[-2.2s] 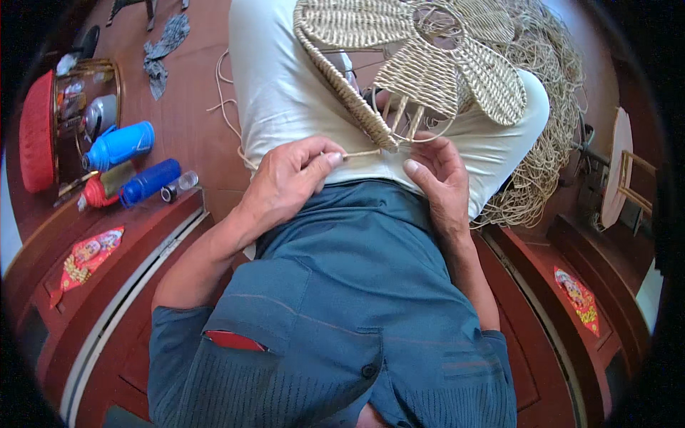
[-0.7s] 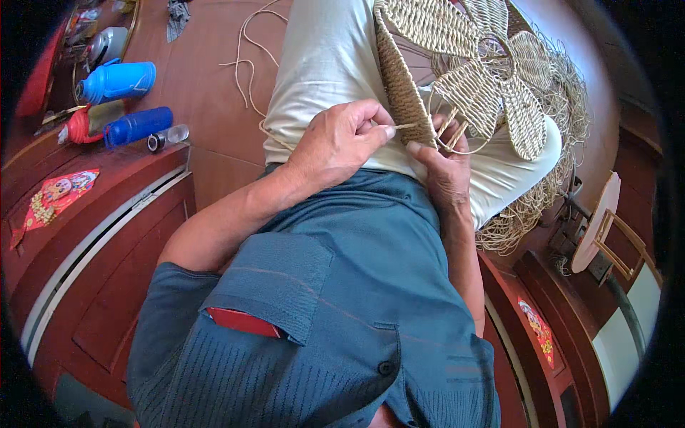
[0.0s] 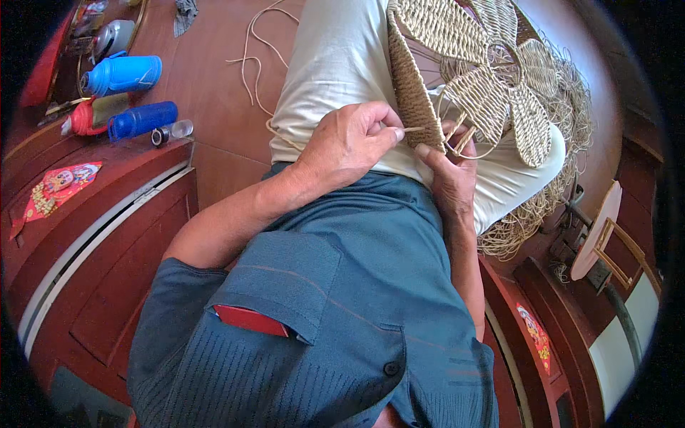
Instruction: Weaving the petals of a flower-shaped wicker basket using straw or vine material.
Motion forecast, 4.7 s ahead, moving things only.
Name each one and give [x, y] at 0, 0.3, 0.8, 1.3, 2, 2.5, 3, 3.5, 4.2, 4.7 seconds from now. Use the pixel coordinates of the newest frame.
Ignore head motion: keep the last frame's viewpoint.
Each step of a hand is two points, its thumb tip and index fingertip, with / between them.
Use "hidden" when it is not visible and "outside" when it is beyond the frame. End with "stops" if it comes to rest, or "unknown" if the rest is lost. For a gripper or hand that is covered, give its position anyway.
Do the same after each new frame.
long straw strand: [411, 129] [411, 129] [414, 128] [419, 124] [415, 128] [413, 130] [408, 126] [406, 125] [401, 130] [394, 126]
left hand: [398, 132]/[390, 131] [398, 133]/[391, 131] [404, 132]/[394, 128] [418, 127]/[406, 124] [404, 132]/[407, 123] [403, 130]/[408, 120] [397, 126]/[410, 119] [401, 125]/[406, 115] [408, 118]/[404, 122] [413, 107]/[413, 100]
right hand: [421, 147]/[435, 127] [420, 148]/[433, 124] [418, 150]/[432, 127] [416, 151]/[427, 127] [410, 150]/[420, 130] [417, 154]/[418, 120] [425, 126]/[411, 115] [423, 127]/[412, 116] [425, 124]/[413, 113] [445, 116]/[428, 100]

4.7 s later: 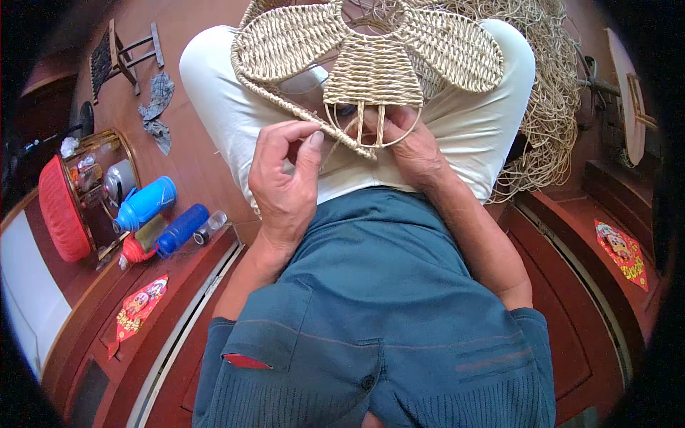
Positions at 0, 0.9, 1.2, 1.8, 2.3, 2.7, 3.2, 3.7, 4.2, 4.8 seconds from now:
long straw strand: [330, 153] [364, 110] [370, 106] [374, 136] [398, 138] [383, 168] [364, 180] [387, 117] [378, 135] [375, 161]
left hand: [318, 136]/[315, 129] [350, 123]/[347, 122] [357, 124]/[352, 119] [361, 139]/[365, 124] [354, 149]/[362, 127] [359, 157]/[362, 136] [363, 160]/[364, 144] [363, 145]/[360, 133] [363, 152]/[366, 142] [356, 157]/[362, 141]
right hand: [363, 112]/[350, 102] [376, 124]/[358, 109] [382, 127]/[363, 112] [386, 127]/[368, 119] [425, 130]/[411, 126] [401, 185]/[396, 182] [374, 214]/[369, 208] [409, 159]/[410, 138] [387, 142]/[371, 130] [388, 176]/[381, 169]

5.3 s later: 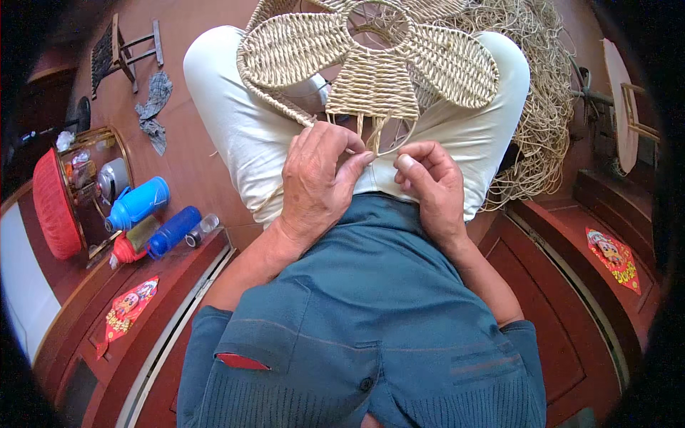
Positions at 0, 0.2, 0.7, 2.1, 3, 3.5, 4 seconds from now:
long straw strand: [377, 131] [385, 124] [371, 157] [382, 132] [375, 139] [389, 147] [396, 150]
left hand: [363, 157]/[358, 148] [363, 157]/[360, 148] [358, 156]/[363, 147] [362, 157]/[361, 148] [359, 157]/[363, 147] [359, 158]/[363, 149] [371, 160]/[380, 143]
right hand: [401, 158]/[399, 151] [398, 154]/[392, 144] [379, 156]/[369, 155] [408, 138]/[420, 128] [388, 141]/[377, 143] [395, 152]/[380, 148] [394, 157]/[380, 149]

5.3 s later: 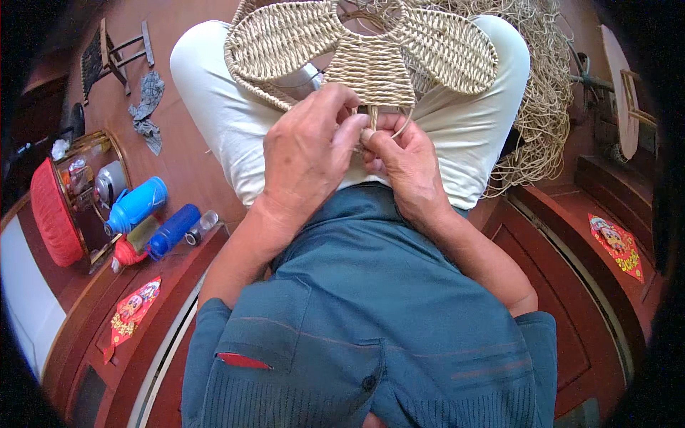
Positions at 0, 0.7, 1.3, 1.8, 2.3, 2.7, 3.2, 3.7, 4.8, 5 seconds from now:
long straw strand: [366, 133] [356, 129] [355, 128] [355, 130] [355, 130] [356, 129] [354, 127] [352, 125] [346, 140] [344, 141]
left hand: [357, 119]/[350, 106] [347, 114]/[339, 95] [346, 124]/[344, 107] [343, 138]/[354, 107] [345, 138]/[354, 109] [342, 137]/[358, 102] [343, 135]/[362, 97] [342, 136]/[359, 97] [335, 141]/[341, 124] [335, 150]/[336, 128]
right hand: [366, 130]/[364, 129] [363, 131]/[362, 133] [361, 131]/[359, 132] [362, 131]/[358, 131] [361, 128]/[357, 135] [361, 127]/[357, 133] [358, 127]/[355, 135] stops

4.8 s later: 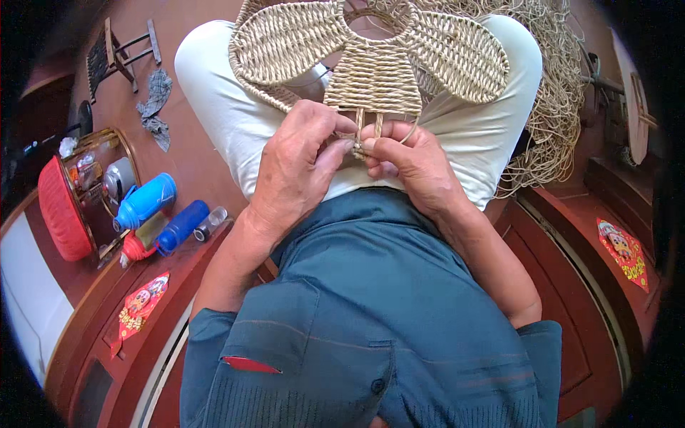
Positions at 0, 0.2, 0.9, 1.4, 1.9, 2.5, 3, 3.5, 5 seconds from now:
long straw strand: [353, 143] [351, 144] [340, 158] [246, 163] [300, 114] [299, 111] [300, 112] [302, 109] [318, 114]
left hand: [342, 144]/[347, 127] [341, 153]/[343, 131] [335, 174]/[330, 168] [346, 138]/[347, 125] [348, 142]/[345, 136] [349, 146]/[353, 140] [346, 141]/[350, 141] [347, 140]/[345, 136] [368, 153]/[372, 141]
right hand: [370, 139]/[359, 138] [370, 142]/[358, 139] [360, 161]/[360, 146] [361, 158]/[359, 144] [364, 160]/[359, 146] [366, 157]/[366, 141] [365, 152]/[364, 146] [365, 150]/[364, 147] [388, 136]/[371, 128]

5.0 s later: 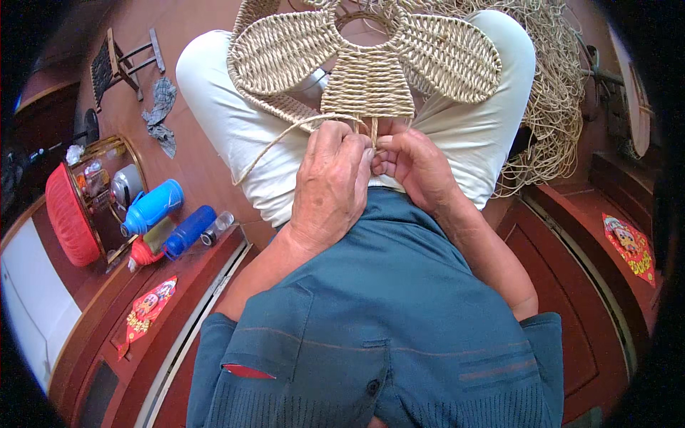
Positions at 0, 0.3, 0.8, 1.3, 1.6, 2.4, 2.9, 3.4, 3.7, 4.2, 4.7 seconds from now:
long straw strand: [316, 118] [317, 122] [362, 119] [391, 126] [389, 128] [445, 122] [452, 114] [460, 113] [511, 130] [528, 173] [470, 158]
left hand: [365, 154]/[368, 142] [367, 154]/[367, 144] [371, 158]/[364, 144] [377, 159]/[367, 143] [378, 160]/[368, 142] [348, 157]/[350, 139] [342, 149]/[351, 132] [373, 160]/[383, 142] [373, 157]/[382, 148] [388, 158]/[379, 155] [385, 145]/[395, 134]
right hand: [385, 137]/[368, 130] [382, 134]/[365, 129] [388, 135]/[385, 138] [405, 147]/[409, 153] [407, 147]/[405, 147] [513, 134]/[515, 126] [539, 121]/[532, 105] [541, 134]/[536, 117] [602, 171]/[603, 163] [639, 201]/[635, 203] [575, 110]/[576, 98]

